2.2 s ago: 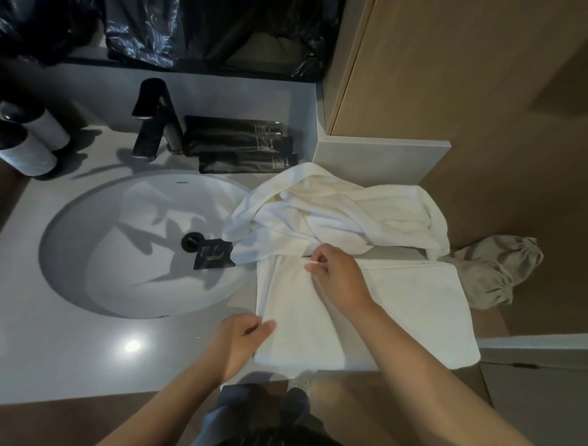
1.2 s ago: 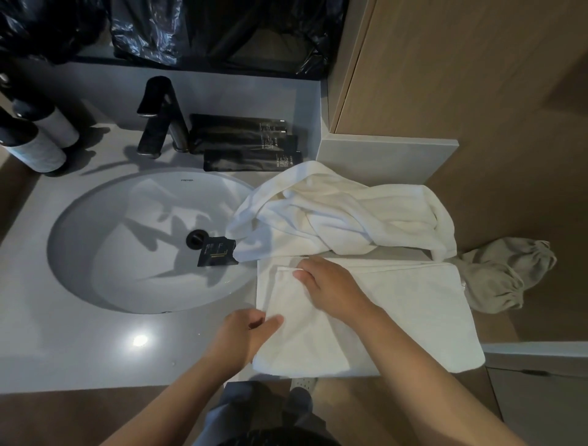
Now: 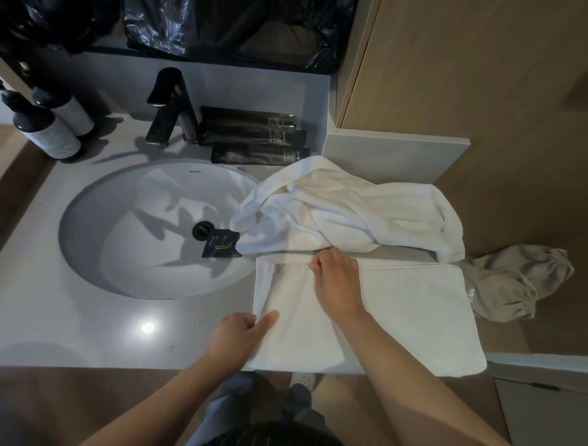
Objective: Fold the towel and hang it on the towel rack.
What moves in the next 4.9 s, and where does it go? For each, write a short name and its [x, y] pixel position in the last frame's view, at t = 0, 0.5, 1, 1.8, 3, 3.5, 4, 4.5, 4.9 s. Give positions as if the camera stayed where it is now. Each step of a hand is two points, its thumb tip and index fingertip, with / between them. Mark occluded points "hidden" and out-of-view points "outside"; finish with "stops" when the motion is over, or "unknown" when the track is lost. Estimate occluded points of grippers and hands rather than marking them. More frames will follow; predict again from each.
folded white towel: [372, 315] [372, 314] [380, 318] [360, 314] [354, 329] [364, 327] [360, 298] [348, 338] [336, 281]
left hand: [274, 311]/[257, 340] [270, 282]/[267, 297] [263, 274]/[257, 292] [278, 259]/[271, 251] [410, 298]/[400, 265] [413, 286]/[413, 264] [448, 332]/[436, 315] [431, 281]/[421, 246] [425, 189]/[405, 203]
right hand: [317, 264]/[317, 269] [315, 260]/[318, 267] [329, 302]/[332, 276] [384, 285]/[407, 262] [467, 354]/[482, 368] [466, 357]/[461, 370] [503, 321]/[510, 305] [465, 214]/[449, 211] [574, 185]/[555, 180]

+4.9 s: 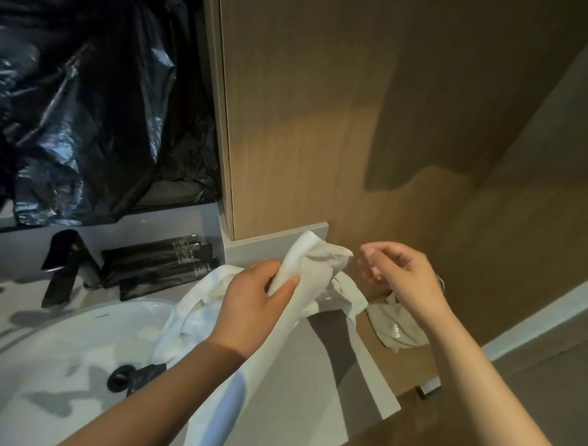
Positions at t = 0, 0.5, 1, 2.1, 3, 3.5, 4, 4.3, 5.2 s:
folded white towel: [253, 372] [275, 246] [334, 53] hidden hidden hidden hidden hidden hidden
left hand: [293, 277]/[283, 292] [280, 101]/[269, 134] outside unknown
right hand: [368, 249]/[359, 248] [374, 153]/[351, 154] outside unknown

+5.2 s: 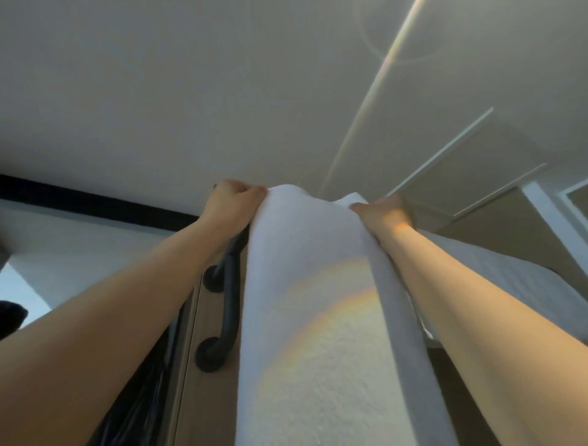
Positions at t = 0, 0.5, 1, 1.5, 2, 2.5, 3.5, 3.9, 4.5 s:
folded white towel: [331, 336] [327, 339] [319, 345] [282, 353] [332, 321] [322, 340] [326, 324] [310, 290] [316, 292]
left hand: [264, 188]/[265, 199] [269, 184]/[260, 203] [273, 200]/[253, 226] [265, 208]/[249, 230] [266, 181]/[252, 203] [265, 184]/[259, 210] [283, 193]/[265, 185] [273, 178]/[259, 199] [289, 209]/[242, 188]
right hand: [347, 202]/[358, 212] [350, 194]/[359, 211] [353, 198]/[351, 216] [374, 246]/[364, 261] [346, 178]/[353, 196] [337, 203]/[334, 217] [382, 229]/[382, 252] [366, 202]/[359, 205] [390, 214]/[386, 215]

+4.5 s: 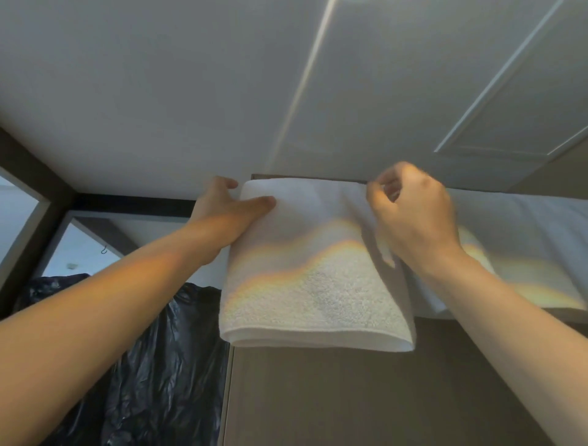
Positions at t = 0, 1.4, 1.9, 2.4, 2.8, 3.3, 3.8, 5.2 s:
folded white towel: [312, 267] [311, 240] [317, 243] [316, 242] [316, 242] [315, 242] [316, 243] [314, 249]
left hand: [270, 193]/[236, 181] [283, 202]/[271, 228] [284, 252]/[279, 235] [278, 252]/[279, 265] [277, 256]/[275, 268] [275, 264]/[270, 275] [282, 264]/[253, 253] [285, 226]/[279, 243]
right hand: [374, 180]/[378, 182] [340, 222]/[380, 188] [352, 240]/[354, 255] [346, 278]/[352, 273] [344, 287]/[335, 292] [349, 273]/[356, 274] [362, 283]/[366, 283] [297, 190]/[321, 189]

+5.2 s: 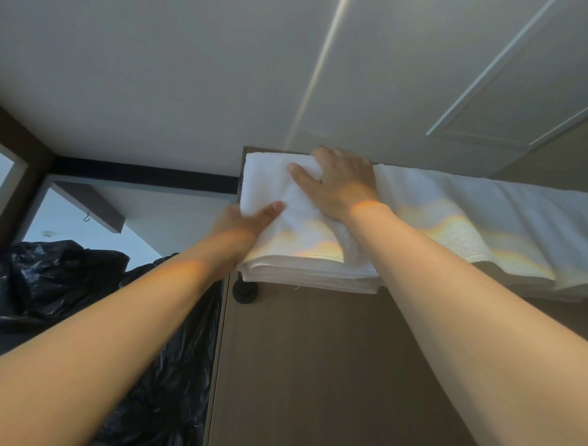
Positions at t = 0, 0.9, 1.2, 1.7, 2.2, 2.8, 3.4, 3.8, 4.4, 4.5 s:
folded white towel: [308, 223] [309, 248] hidden hidden hidden hidden hidden hidden hidden hidden
left hand: [282, 200]/[274, 216] outside outside outside outside outside outside outside outside outside
right hand: [294, 165]/[316, 166] outside outside outside outside outside outside outside outside outside

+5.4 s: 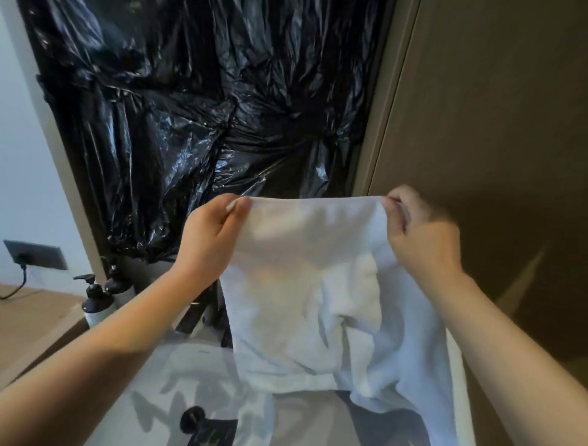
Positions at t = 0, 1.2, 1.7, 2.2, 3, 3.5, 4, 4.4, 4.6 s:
loose white towel: [345, 308] [310, 341] [353, 312] [375, 323] [336, 318] [364, 317] [377, 319] [375, 316] [356, 313]
left hand: [244, 198]/[245, 222] [232, 194]/[229, 215] [292, 200]/[288, 191] [361, 224]/[355, 209] [290, 190]/[286, 199] [277, 199]/[273, 198] [361, 227]/[360, 182] [367, 221]/[357, 230] [350, 203]/[342, 216]
right hand: [390, 200]/[392, 209] [389, 256]/[397, 272] [379, 190]/[383, 208] [359, 184]/[365, 206] [397, 265]/[399, 282] [429, 202]/[427, 211] [385, 195]/[376, 205] [381, 189]/[375, 200] [391, 195]/[392, 211]

